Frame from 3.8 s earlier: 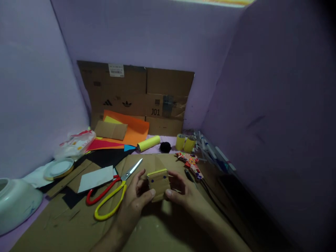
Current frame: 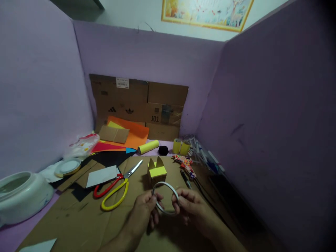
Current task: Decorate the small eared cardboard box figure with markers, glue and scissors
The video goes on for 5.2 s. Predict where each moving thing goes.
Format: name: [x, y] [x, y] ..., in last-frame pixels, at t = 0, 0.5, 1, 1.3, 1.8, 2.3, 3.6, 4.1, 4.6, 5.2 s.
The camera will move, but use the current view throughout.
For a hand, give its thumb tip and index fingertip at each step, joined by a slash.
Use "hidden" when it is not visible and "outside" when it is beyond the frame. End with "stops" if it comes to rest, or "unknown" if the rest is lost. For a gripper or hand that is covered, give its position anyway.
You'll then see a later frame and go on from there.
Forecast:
thin white tape roll: [166, 198] [167, 200] [163, 195] [167, 198] [167, 202] [172, 200] [161, 197] [164, 199] [163, 197] [160, 195]
left hand: [161, 190]/[161, 199] [164, 192]/[163, 202] [165, 202]/[159, 216] [169, 214]/[167, 228] [173, 219]/[174, 231] [170, 211]/[173, 220] [165, 209]/[169, 216] [158, 203]/[163, 205] [164, 206]/[169, 205] [163, 207]/[168, 203]
right hand: [178, 198]/[173, 202] [178, 208]/[168, 200] [176, 196]/[176, 185] [174, 195]/[170, 197] [171, 200]/[173, 206] [179, 187]/[179, 194] [170, 208]/[166, 195] [172, 208]/[171, 184] [170, 205]/[166, 197] [167, 205]/[166, 199]

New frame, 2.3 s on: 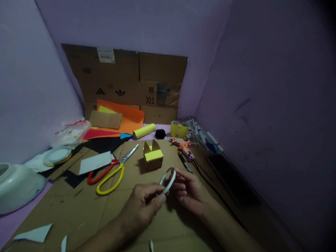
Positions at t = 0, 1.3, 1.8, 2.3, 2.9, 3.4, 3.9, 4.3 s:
thin white tape roll: [167, 183] [156, 181] [159, 184] [158, 181] [155, 179] [154, 181] [155, 185] [157, 186]
left hand: [166, 194]/[169, 201] [160, 192]/[165, 198] [152, 188]/[157, 188] [159, 189]/[165, 187] [158, 189]/[164, 185] [157, 189]/[161, 191] [158, 191]/[161, 198] [160, 192]/[163, 201]
right hand: [175, 170]/[175, 177] [165, 191]/[160, 179] [167, 190]/[165, 168] [166, 187]/[161, 181] [162, 188]/[161, 182] [162, 188]/[160, 189] [163, 188]/[163, 196] [165, 190]/[165, 199]

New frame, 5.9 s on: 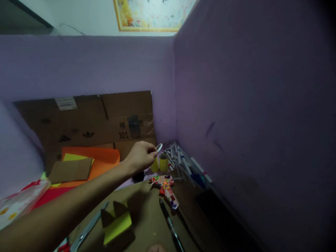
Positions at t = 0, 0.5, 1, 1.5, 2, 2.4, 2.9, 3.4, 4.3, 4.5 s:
thin white tape roll: [157, 150] [180, 148] stops
left hand: [158, 152]/[158, 155] [179, 156]/[182, 157] outside outside outside outside outside outside outside outside

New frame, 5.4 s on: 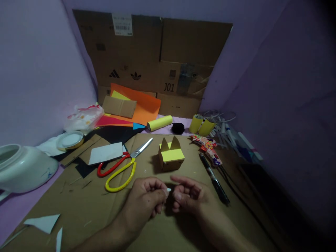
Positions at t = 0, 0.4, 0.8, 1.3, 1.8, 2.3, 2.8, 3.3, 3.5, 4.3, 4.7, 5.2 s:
left hand: [168, 191]/[166, 197] [169, 193]/[167, 200] [173, 196]/[169, 202] [170, 194]/[171, 199] [170, 195]/[173, 204] [169, 194]/[173, 204] [169, 196]/[172, 205] [168, 196]/[172, 206] [169, 196]/[172, 206] [168, 193]/[171, 205] [169, 195]/[170, 207] [170, 196]/[171, 208]
right hand: [173, 193]/[172, 180] [171, 194]/[171, 197] [169, 196]/[174, 201] [174, 190]/[176, 196] [175, 194]/[171, 200] [175, 198]/[168, 201] [176, 199]/[167, 200] [177, 199]/[169, 201] [177, 198]/[169, 201] [178, 198]/[170, 200] [177, 197]/[169, 201] [177, 199]/[171, 205]

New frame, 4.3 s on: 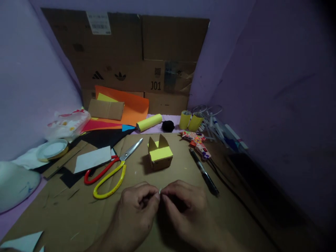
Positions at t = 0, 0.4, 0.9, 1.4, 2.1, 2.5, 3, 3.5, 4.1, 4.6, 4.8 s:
left hand: [157, 193]/[161, 204] [159, 195]/[161, 207] [159, 195]/[161, 208] [159, 197]/[159, 210] [157, 196]/[158, 210] [157, 197]/[160, 210] [157, 197]/[160, 210] [158, 200]/[160, 211] [156, 194]/[158, 205] [152, 192]/[156, 199] [157, 195]/[160, 201]
right hand: [166, 197]/[158, 199] [166, 196]/[158, 201] [166, 198]/[160, 204] [165, 197]/[160, 203] [164, 198]/[160, 204] [165, 198]/[161, 204] [164, 200]/[161, 204] [166, 199]/[162, 205] [168, 202]/[167, 205] [157, 213]/[167, 218] [151, 225]/[170, 215]

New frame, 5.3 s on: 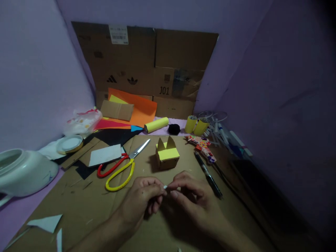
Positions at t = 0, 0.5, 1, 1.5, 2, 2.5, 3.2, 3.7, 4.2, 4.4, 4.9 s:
small piece of white tape: [165, 187] [167, 181] [166, 178] [170, 179] [164, 184] [157, 179] [166, 186] [170, 196] [170, 192] [169, 191] [170, 189]
left hand: [164, 189]/[164, 197] [168, 182]/[167, 190] [168, 180]/[166, 187] [173, 180]/[170, 187] [166, 185]/[163, 193] [160, 179]/[158, 189] [168, 187]/[164, 196] [169, 199]/[170, 202] [173, 192]/[167, 197] stops
right hand: [173, 189]/[170, 189] [153, 221]/[177, 211] [159, 216]/[160, 221] [167, 211]/[167, 225] [182, 181]/[178, 175] [178, 178]/[177, 179] [174, 185]/[170, 179] [169, 194]/[170, 197] [169, 189]/[172, 195] [166, 189]/[169, 193] [164, 192]/[170, 196]

